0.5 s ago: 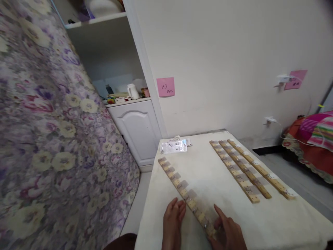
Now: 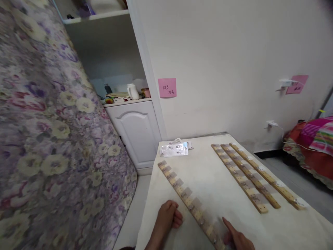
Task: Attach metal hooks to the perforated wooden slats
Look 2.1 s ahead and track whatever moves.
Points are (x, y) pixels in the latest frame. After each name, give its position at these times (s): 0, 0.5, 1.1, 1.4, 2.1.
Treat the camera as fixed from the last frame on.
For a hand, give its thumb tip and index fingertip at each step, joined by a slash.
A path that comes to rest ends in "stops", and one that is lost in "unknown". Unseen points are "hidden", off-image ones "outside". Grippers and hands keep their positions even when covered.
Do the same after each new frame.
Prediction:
wooden slat with metal hooks: (188, 201) (188, 201) (184, 194) (184, 193) (192, 186)
left hand: (178, 202)/(178, 207) (156, 188)/(158, 188) (152, 189)/(154, 189) (154, 190)/(155, 190) (156, 190)/(158, 190)

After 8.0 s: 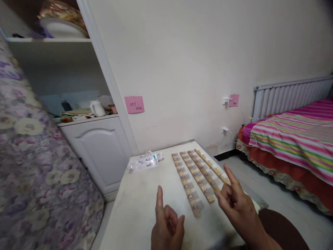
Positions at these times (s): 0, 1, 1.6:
left hand: (181, 211)/(158, 190) (197, 221)/(198, 216) (196, 215)/(196, 214)
right hand: (219, 191)/(226, 166) (201, 219)/(199, 215) (201, 210)/(200, 212)

